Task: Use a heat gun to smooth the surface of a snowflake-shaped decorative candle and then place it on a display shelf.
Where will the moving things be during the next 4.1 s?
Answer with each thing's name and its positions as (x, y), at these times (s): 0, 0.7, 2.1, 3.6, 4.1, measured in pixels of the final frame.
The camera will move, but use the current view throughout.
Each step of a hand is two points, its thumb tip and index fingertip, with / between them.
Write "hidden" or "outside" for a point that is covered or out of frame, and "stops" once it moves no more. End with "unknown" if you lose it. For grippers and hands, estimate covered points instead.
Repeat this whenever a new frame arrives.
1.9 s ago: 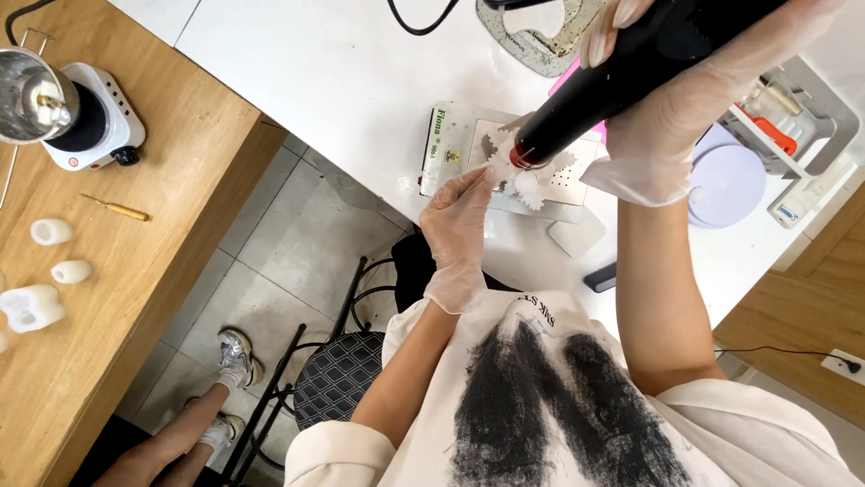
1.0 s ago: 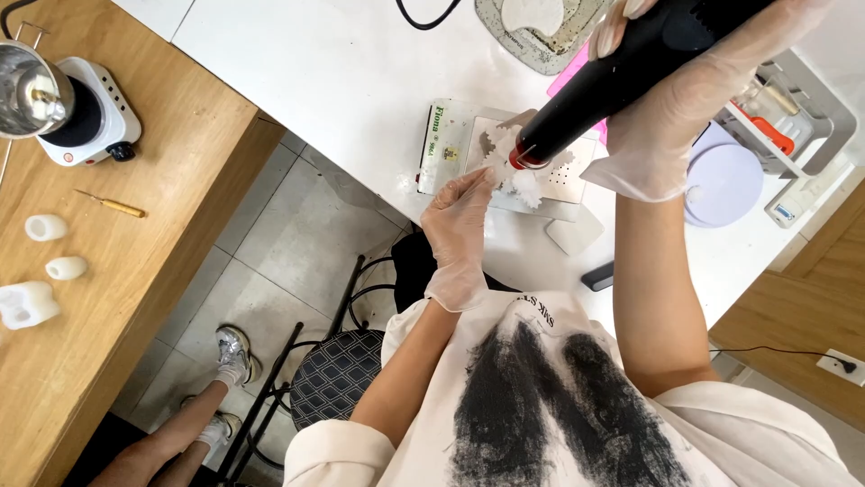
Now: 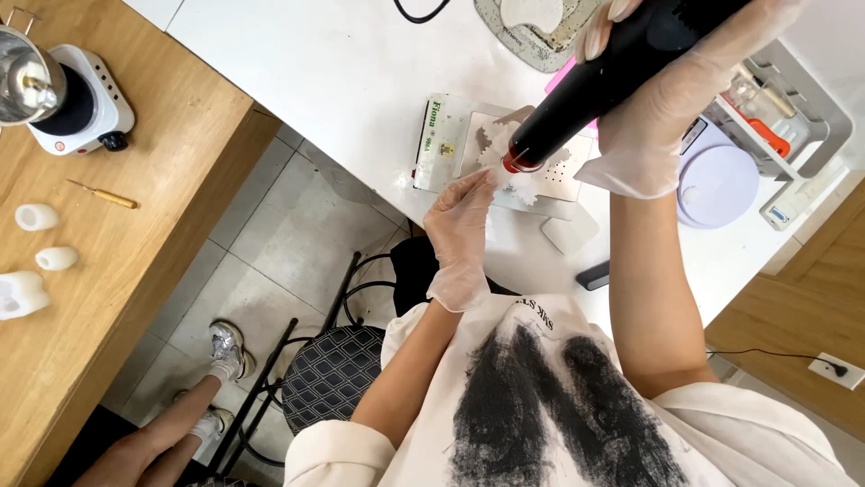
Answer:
black heat gun with red nozzle: (629, 61) (644, 70) (621, 82) (580, 165) (575, 167)
white snowflake candle with bunny figure: (510, 173) (505, 163) (492, 162) (497, 153) (495, 154)
left hand: (491, 184)/(487, 173) (474, 191)/(466, 183) (468, 191)/(460, 182) (465, 186)/(468, 187) (466, 185)/(465, 191)
right hand: (762, 25)/(639, 34) (812, 24)/(688, 13) (780, 49)/(644, 43) (581, 56)/(527, 106) (573, 58)/(524, 111)

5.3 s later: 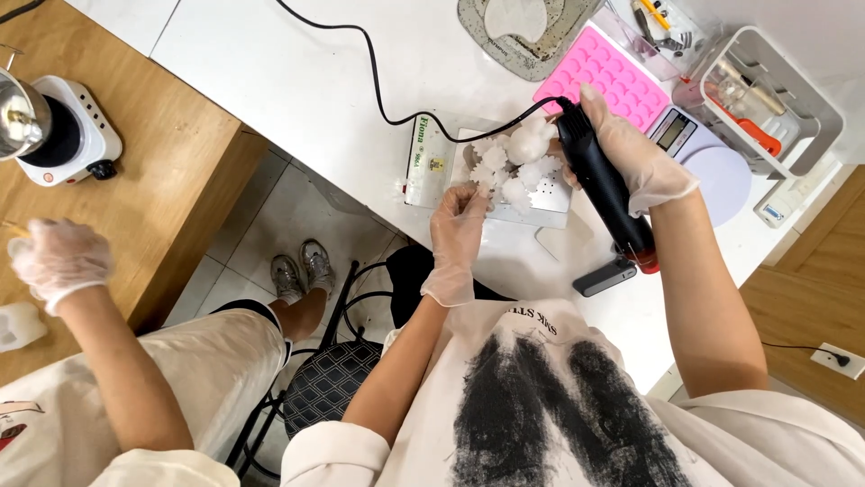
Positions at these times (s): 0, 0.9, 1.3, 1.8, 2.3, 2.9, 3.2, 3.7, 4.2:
black heat gun with red nozzle: (604, 187) (603, 189) (607, 190) (614, 195) (629, 188) (515, 33) (470, 73) (466, 83) (464, 65)
white snowflake candle with bunny figure: (515, 164) (515, 165) (518, 165) (524, 168) (531, 176) (584, 189) stops
left hand: (485, 190)/(483, 196) (485, 196)/(482, 202) (490, 191)/(488, 200) (496, 191)/(491, 201) (500, 205)/(495, 207) (529, 241)/(522, 235) (519, 235)/(515, 233) (526, 232)/(523, 233) (552, 221)/(553, 218)
right hand: (592, 81)/(553, 134) (585, 81)/(552, 138) (593, 81)/(561, 142) (603, 86)/(569, 145) (626, 83)/(575, 129) (422, 84)/(435, 39) (404, 132)/(409, 94) (397, 117)/(399, 71) (840, 17)/outside

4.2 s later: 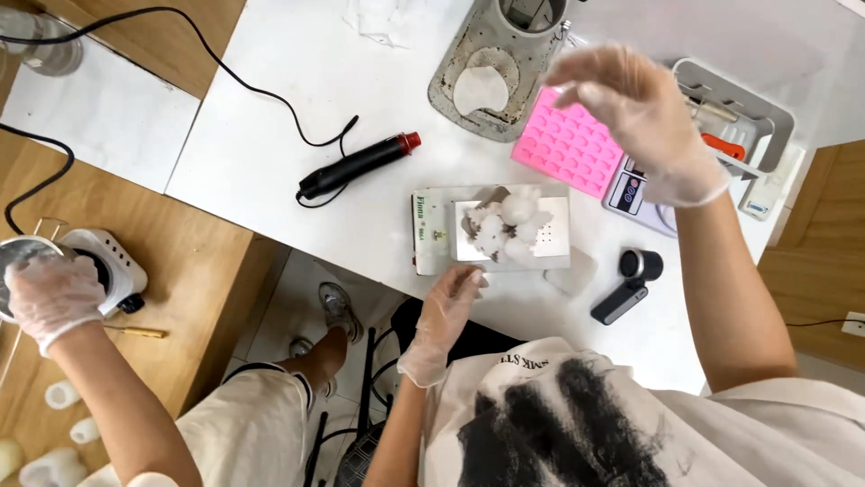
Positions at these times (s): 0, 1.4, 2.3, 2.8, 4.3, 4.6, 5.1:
white snowflake candle with bunny figure: (507, 223) (491, 233) (492, 237) (512, 235) outside outside outside
left hand: (478, 277)/(482, 271) (473, 267)/(479, 269) (478, 264)/(480, 271) (483, 282)/(485, 278) outside outside outside
right hand: (579, 93)/(559, 73) (520, 241)/(512, 219) (521, 243)/(514, 220) (528, 246)/(529, 203) outside outside outside

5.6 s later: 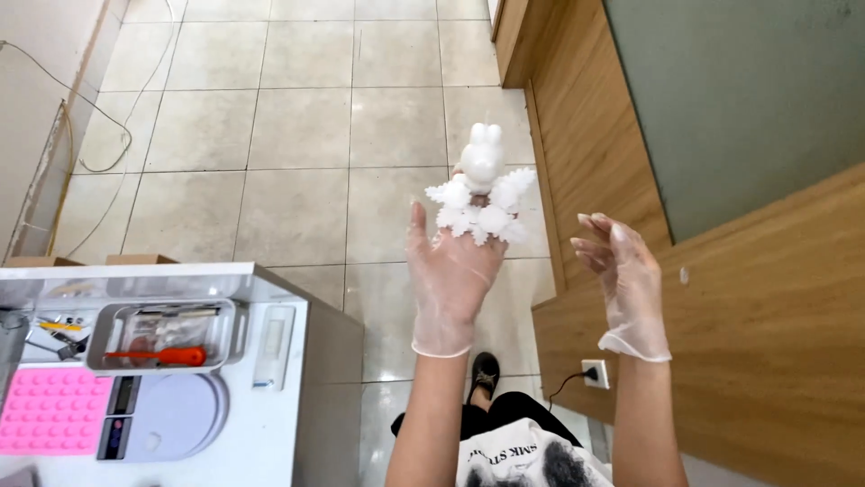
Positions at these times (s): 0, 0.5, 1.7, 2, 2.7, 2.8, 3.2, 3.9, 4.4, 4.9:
white snowflake candle with bunny figure: (480, 189) (424, 54) outside outside outside outside outside outside stops
left hand: (414, 207)/(459, 176) (373, 70)/(405, 40) outside outside outside outside outside outside stops
right hand: (620, 230)/(600, 222) (515, 54)/(499, 59) outside outside outside outside outside outside outside outside

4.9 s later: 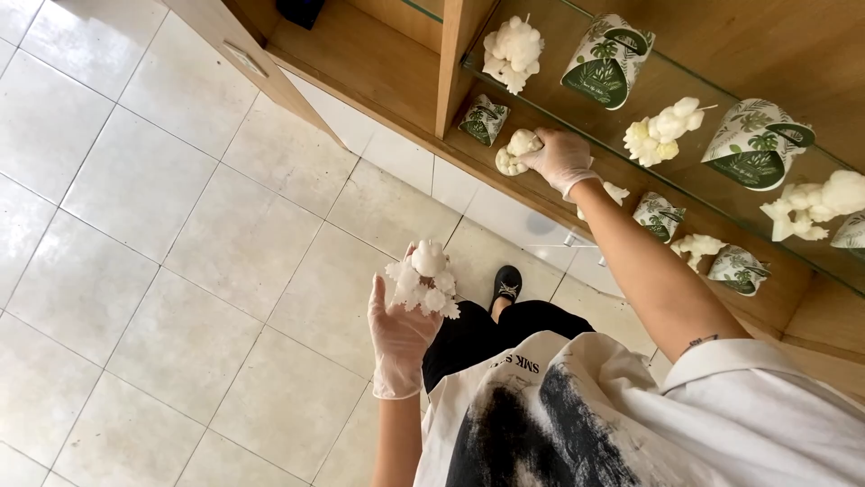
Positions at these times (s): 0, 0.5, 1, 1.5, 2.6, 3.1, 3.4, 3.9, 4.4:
white snowflake candle with bunny figure: (424, 279) (426, 278) (425, 280) (427, 285) (440, 275) (448, 277) (452, 275) (464, 268) (475, 266)
green leaf-print gift box: (552, 174) (553, 169) (555, 164) (547, 156) (571, 148) stops
cream figurine candle with bumpy base: (608, 196) (608, 196) (608, 196) (608, 196) (583, 190) (587, 186) (595, 187) (620, 183) (620, 183)
green leaf-print gift box: (658, 216) (658, 216) (658, 216) (658, 216) (658, 216) (658, 216) (658, 216) (637, 197) (633, 190)
left hand: (378, 274)/(414, 246) (380, 273)/(417, 246) (378, 276)/(416, 249) (380, 281)/(417, 253) (394, 265)/(433, 244) (404, 265)/(442, 246) (408, 265)/(447, 245) (422, 254)/(461, 239) (432, 250)/(472, 234)
right hand: (515, 160)/(532, 140) (512, 163)/(525, 144) (546, 185)/(567, 139) (536, 176)/(557, 135) (580, 192)/(590, 172) (581, 186)/(591, 167) (583, 190)/(596, 164) (621, 225)/(641, 183) (611, 214)/(633, 177)

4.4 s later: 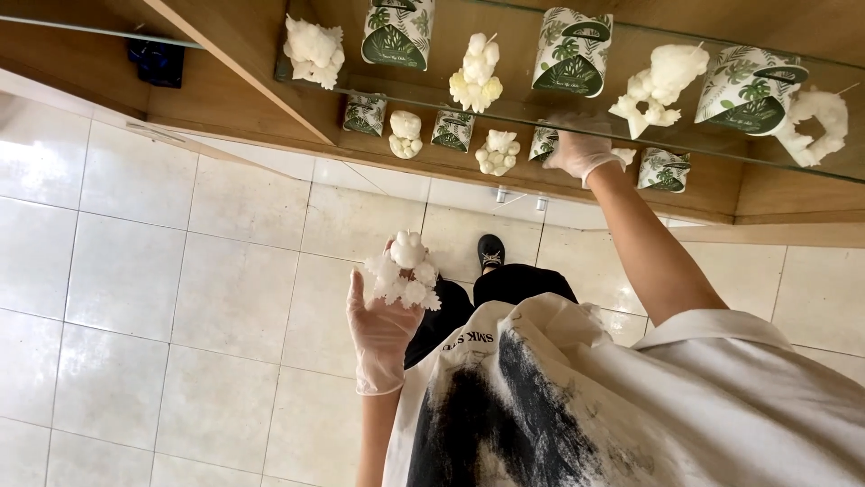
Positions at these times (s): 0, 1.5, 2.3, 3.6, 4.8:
white snowflake candle with bunny figure: (404, 272) (438, 249) (440, 247) (473, 340) (494, 386)
cream wreath-shaped figurine candle: (623, 157) (591, 166) (592, 164) (545, 128) (545, 128)
green leaf-print gift box: (664, 169) (664, 169) (664, 169) (664, 169) (607, 126)
left hand: (354, 272)/(393, 242) (388, 237)/(432, 217) (394, 236)/(433, 217) (428, 351)/(466, 329) (453, 414)/(480, 378)
right hand: (544, 169)/(554, 125) (597, 149)/(616, 148) (603, 152)/(615, 132) (621, 247)/(653, 187) (606, 156)/(625, 87)

